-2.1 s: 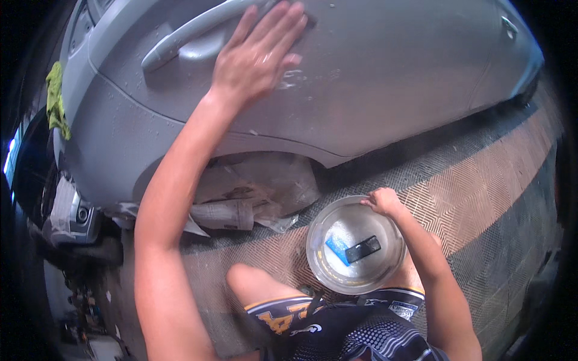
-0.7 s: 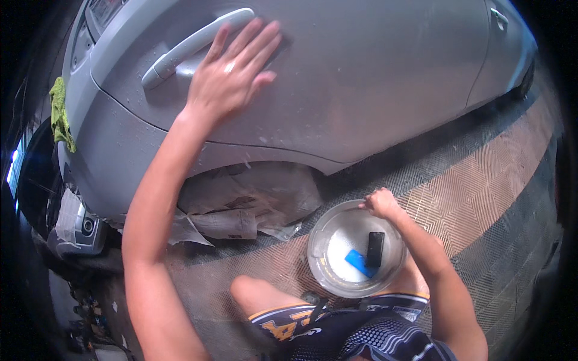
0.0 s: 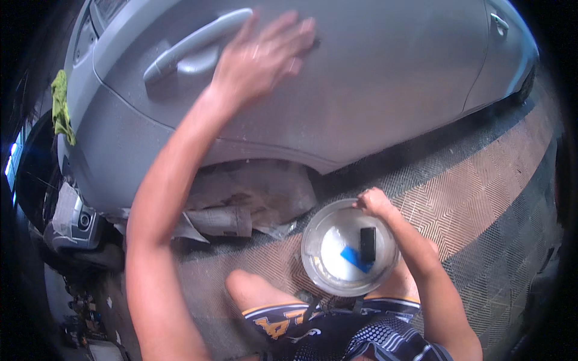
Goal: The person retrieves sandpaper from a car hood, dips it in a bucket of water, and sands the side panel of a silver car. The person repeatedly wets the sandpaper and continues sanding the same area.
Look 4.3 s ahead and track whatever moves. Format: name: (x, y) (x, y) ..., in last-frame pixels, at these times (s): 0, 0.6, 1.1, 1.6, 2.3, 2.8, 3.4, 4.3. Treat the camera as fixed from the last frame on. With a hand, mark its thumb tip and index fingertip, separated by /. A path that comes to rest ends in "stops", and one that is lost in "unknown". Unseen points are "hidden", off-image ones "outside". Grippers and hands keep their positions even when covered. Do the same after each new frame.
sandpaper sheet: (303, 38) (304, 62) outside (309, 56) (294, 51) hidden hidden (316, 66)
left hand: (292, 66)/(304, 39) (307, 82)/(324, 54) (326, 38)/outside (330, 92)/(345, 57) (310, 85)/(326, 46) (319, 30)/outside (311, 23)/outside (335, 92)/(346, 58)

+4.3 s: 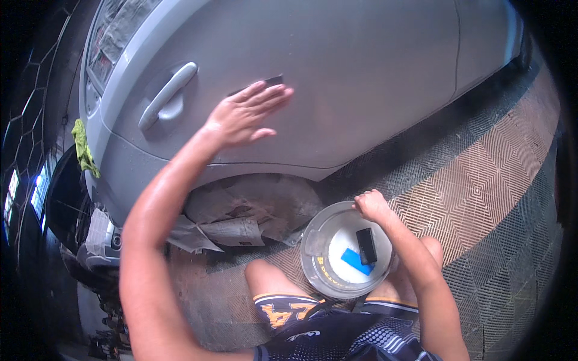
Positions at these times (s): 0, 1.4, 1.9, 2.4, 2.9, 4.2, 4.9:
sandpaper sheet: (265, 88) (227, 121) (265, 159) (306, 200) (342, 235) (145, 92) (131, 103)
left hand: (287, 106)/(293, 72) (262, 142)/(244, 110) (317, 226)/(322, 212) (362, 249)/(361, 246) (317, 245)/(323, 233) (96, 119)/(102, 104) (100, 139)/(106, 115)
right hand: (353, 209)/(360, 207) (358, 205)/(365, 203) (366, 215)/(364, 211) (380, 248)/(382, 248) (340, 243)/(341, 242) (138, 112)/(145, 92) (129, 107)/(140, 94)

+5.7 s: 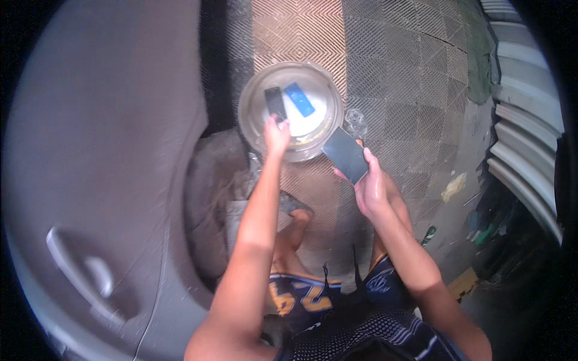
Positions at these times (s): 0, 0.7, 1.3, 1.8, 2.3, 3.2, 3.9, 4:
sandpaper sheet: (345, 155) (348, 171) (204, 356) hidden outside hidden (425, 239) (337, 199)
black sanding block: (275, 104) (276, 142) (123, 265) outside outside outside (301, 159) (276, 160)
left hand: (290, 122)/(278, 115) (317, 159)/(288, 142) (173, 352)/(111, 300) unknown
right hand: (369, 149)/(351, 147) (351, 188)/(345, 156) outside/(160, 344) unknown

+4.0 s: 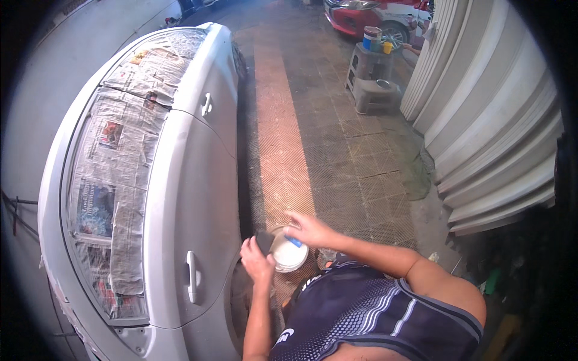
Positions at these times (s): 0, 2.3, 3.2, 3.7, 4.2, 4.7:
sandpaper sheet: (272, 242) (216, 316) hidden hidden hidden hidden
black sanding block: (264, 242) (210, 323) (168, 290) (164, 277) (160, 241) (165, 224)
left hand: (269, 253)/(252, 237) (223, 327)/(206, 316) (175, 297)/(177, 280) (171, 284)/(177, 271) (165, 250)/(175, 233) (171, 231)/(176, 214)
right hand: (284, 230)/(286, 214) (189, 166)/(153, 162) (338, 203)/(332, 194) (383, 196)/(379, 187) (389, 192)/(389, 179) (359, 188)/(357, 173)

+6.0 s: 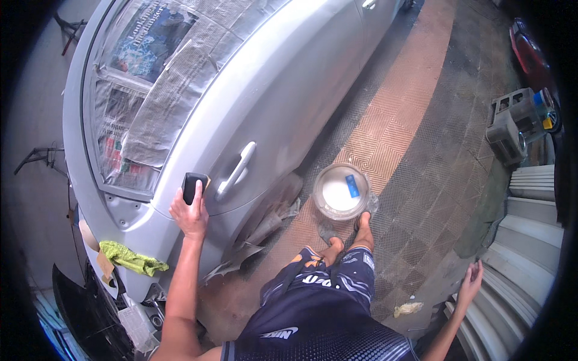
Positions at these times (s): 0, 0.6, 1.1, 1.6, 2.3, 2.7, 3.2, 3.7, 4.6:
black sanding block: (194, 188) (203, 162) (219, 144) (272, 243) (311, 266) (352, 278) (345, 261) (333, 219) (302, 230)
left hand: (198, 198)/(199, 183) (212, 170)/(208, 155) (228, 152)/(231, 140) (278, 251)/(271, 236) (314, 269)/(306, 267) (354, 274)/(347, 278) (350, 259)/(338, 260) (336, 214)/(326, 220) (306, 226)/(297, 232)
right hand: (474, 260)/(482, 250) (477, 251)/(481, 242) (458, 240)/(463, 225) (427, 270)/(428, 265) (478, 135)/(474, 124) (458, 150)/(451, 139) (458, 157)/(451, 145) (455, 163)/(454, 160) (303, 84)/(289, 94)

